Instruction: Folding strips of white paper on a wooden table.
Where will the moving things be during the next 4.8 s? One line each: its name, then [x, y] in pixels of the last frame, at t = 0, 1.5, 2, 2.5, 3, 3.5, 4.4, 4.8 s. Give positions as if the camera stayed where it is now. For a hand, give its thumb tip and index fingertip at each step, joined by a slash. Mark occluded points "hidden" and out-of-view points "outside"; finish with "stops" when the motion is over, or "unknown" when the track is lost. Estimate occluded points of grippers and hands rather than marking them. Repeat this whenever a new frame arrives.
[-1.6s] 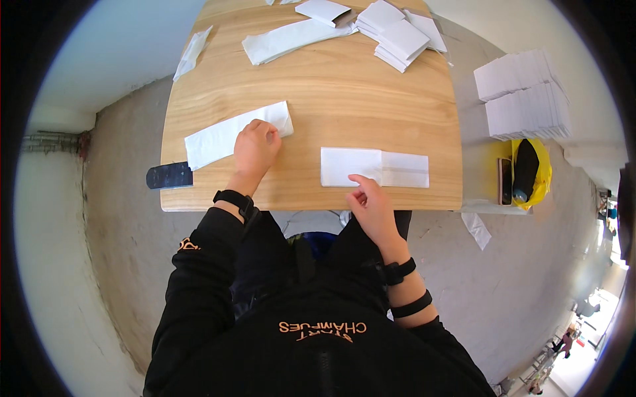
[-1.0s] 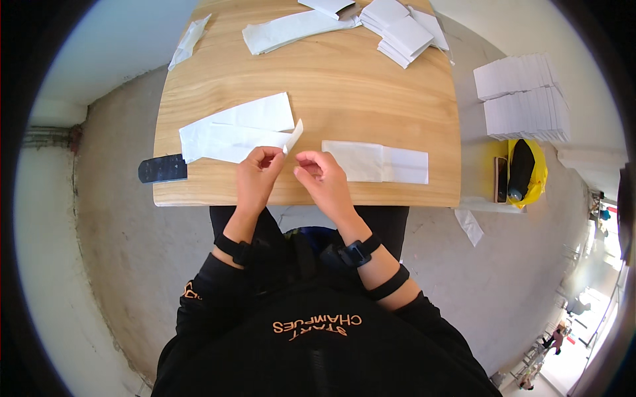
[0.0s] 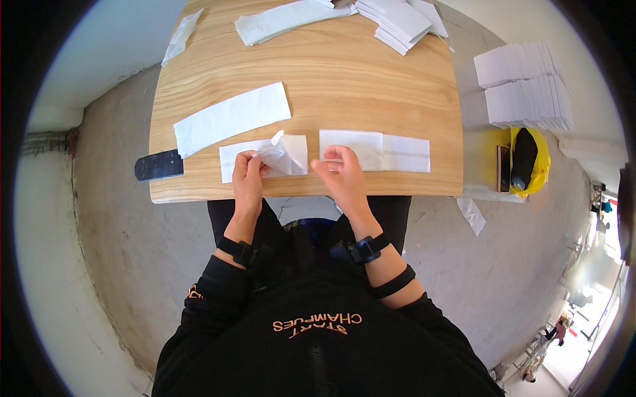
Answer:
white paper strip: [268, 157] [320, 148] [321, 150] [303, 151] [281, 151] [283, 150] stops
folded white paper strip: [376, 151] [376, 151] [376, 151] [376, 151] [376, 151] [399, 153] [378, 145] [360, 144]
left hand: [257, 154]/[261, 154] [262, 149]/[263, 145] [264, 150]/[265, 148] [216, 158]/[220, 156] [328, 182]/[321, 136] unknown
right hand: [312, 165]/[327, 151] [376, 157]/[386, 146] [370, 151]/[377, 136] [351, 156]/[353, 139] [353, 156]/[354, 139] [395, 165]/[404, 151] [370, 156]/[378, 153] [338, 161]/[344, 152]

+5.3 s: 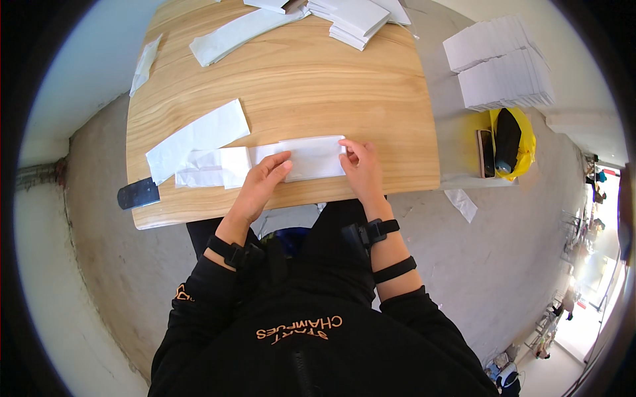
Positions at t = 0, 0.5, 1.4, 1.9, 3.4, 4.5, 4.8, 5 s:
white paper strip: [252, 164] [252, 164] [252, 164] [260, 161] [325, 155] [341, 154] [340, 155] [293, 161]
left hand: [289, 165]/[290, 157] [322, 191]/[312, 147] [325, 192]/[300, 145] [189, 178]/[174, 180] [266, 182]/[265, 173] [270, 181]/[270, 172] [261, 178]/[258, 172] [240, 179]/[234, 176]
right hand: [341, 156]/[341, 143] [340, 159]/[341, 144] [306, 142]/[318, 119] [306, 141]/[321, 117] [391, 146]/[387, 143] [306, 161]/[298, 150] [302, 163]/[294, 150] [294, 170]/[290, 149]

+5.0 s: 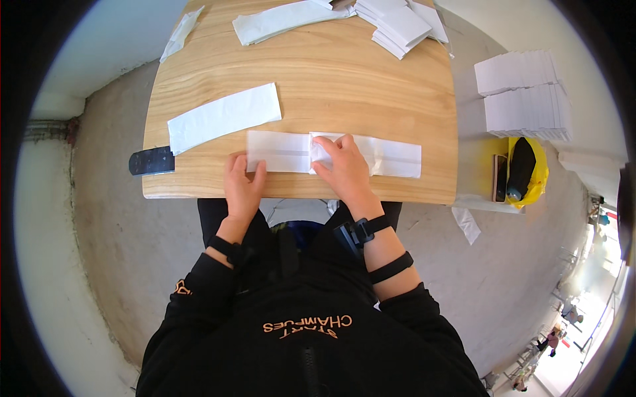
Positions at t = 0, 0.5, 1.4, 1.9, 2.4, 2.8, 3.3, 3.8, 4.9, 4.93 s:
white paper strip: [320, 154] [375, 157] [354, 156] [362, 156] [358, 155] [363, 155] stops
white paper strip: hidden hidden hidden hidden hidden [223, 116] [218, 118] [241, 136] [250, 147] [250, 147]
left hand: [262, 163]/[257, 160] [306, 165]/[300, 160] [316, 180]/[305, 143] [337, 189]/[324, 140] [336, 189]/[324, 141] [288, 140]/[282, 118] [259, 117]/[257, 115] [272, 156]/[269, 154] [288, 170]/[287, 167] [287, 169]/[286, 166]
right hand: [318, 163]/[318, 142] [332, 152]/[336, 138] [365, 152]/[375, 139] [368, 151]/[379, 137] [368, 168]/[368, 149] [376, 163]/[380, 145] [344, 172]/[344, 157] [288, 162]/[287, 153] [297, 169]/[302, 165] [298, 169]/[302, 165]

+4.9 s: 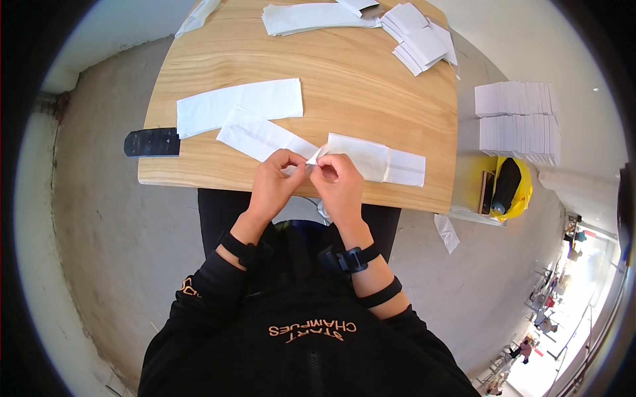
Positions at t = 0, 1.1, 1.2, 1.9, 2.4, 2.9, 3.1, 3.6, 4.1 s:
white paper strip: [273, 140] [289, 158] [292, 158] [306, 157] [332, 154] [335, 154] [334, 155] [323, 153] [307, 152]
left hand: [302, 167]/[301, 164] [288, 159]/[289, 158] [285, 158]/[286, 157] [262, 151]/[263, 153] [293, 145]/[292, 147] [298, 148]/[297, 148] [298, 149]/[297, 148] [263, 146]/[263, 146] [339, 188]/[349, 143]
right hand: [315, 168]/[320, 164] [334, 162]/[336, 160] [336, 162]/[337, 161] [358, 172]/[353, 166] [374, 169]/[382, 161] [378, 173]/[391, 164] [381, 169]/[393, 158] [356, 166]/[362, 153] [356, 165]/[363, 151]

